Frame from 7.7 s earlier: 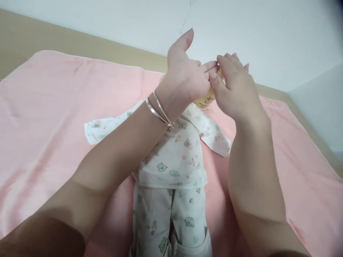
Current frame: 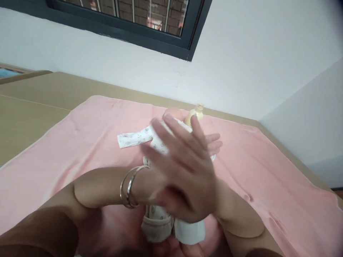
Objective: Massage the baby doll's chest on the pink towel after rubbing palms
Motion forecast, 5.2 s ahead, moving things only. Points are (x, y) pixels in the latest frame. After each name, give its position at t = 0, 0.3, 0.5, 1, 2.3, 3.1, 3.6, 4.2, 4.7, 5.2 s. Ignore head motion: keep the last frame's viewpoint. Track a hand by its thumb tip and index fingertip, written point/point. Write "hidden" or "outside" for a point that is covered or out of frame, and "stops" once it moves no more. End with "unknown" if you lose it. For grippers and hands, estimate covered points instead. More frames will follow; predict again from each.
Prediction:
right hand: (151, 192)/(133, 148) (148, 170)/(142, 127) (152, 154)/(146, 128) (173, 136)/(176, 125) (173, 135)/(170, 126) (175, 132)/(177, 125) (178, 128)/(175, 128) (176, 131)/(178, 124) stops

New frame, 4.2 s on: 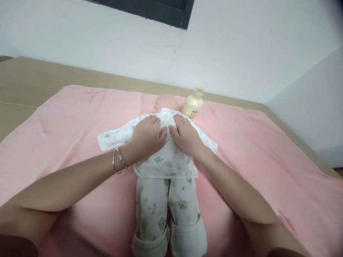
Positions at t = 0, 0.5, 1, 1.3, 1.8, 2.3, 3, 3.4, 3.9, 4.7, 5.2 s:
left hand: (164, 127)/(160, 129) (165, 128)/(160, 131) (162, 123)/(161, 121) (164, 123)/(162, 121) (164, 122)/(160, 125) (163, 123)/(161, 125) (163, 118)/(157, 126) (164, 125)/(163, 132) (163, 126)/(158, 131) (162, 117)/(159, 123) (162, 118)/(160, 124)
right hand: (170, 126)/(173, 116) (171, 125)/(172, 114) (171, 125)/(172, 114) (171, 127)/(172, 114) (169, 128)/(171, 118) (169, 128)/(170, 119) (168, 130)/(170, 122) (169, 123)/(171, 122) (170, 122)/(170, 123) (170, 123)/(170, 114) (170, 122)/(170, 114)

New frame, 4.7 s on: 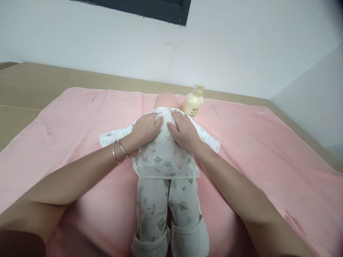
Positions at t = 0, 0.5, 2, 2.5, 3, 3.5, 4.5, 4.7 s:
left hand: (161, 116)/(159, 123) (161, 117)/(159, 123) (164, 126)/(163, 124) (161, 118)/(158, 124) (161, 124)/(159, 131) (162, 117)/(159, 125) (164, 126)/(160, 128) (164, 126)/(164, 121)
right hand: (169, 122)/(169, 114) (169, 121)/(169, 113) (170, 123)/(171, 121) (168, 129)/(170, 125) (172, 119)/(170, 119) (168, 130)/(170, 120) (168, 124)/(171, 117) (169, 124)/(170, 118)

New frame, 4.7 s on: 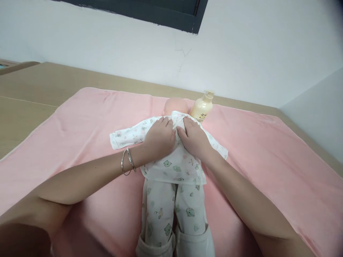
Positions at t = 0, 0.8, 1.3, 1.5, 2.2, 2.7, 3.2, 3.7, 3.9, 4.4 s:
left hand: (173, 129)/(173, 124) (168, 120)/(173, 119) (169, 122)/(170, 117) (169, 123)/(170, 117) (170, 125)/(170, 123) (175, 134)/(173, 123) (175, 132)/(172, 122) (169, 121)/(169, 122) (177, 139)/(176, 126) (170, 123)/(169, 119)
right hand: (179, 127)/(179, 122) (177, 133)/(176, 128) (175, 126)/(177, 120) (176, 125)/(178, 126) (175, 126)/(177, 123) (179, 122)/(179, 122) (179, 125)/(179, 123) (175, 133)/(179, 124) (178, 125)/(180, 120) (175, 130)/(177, 121)

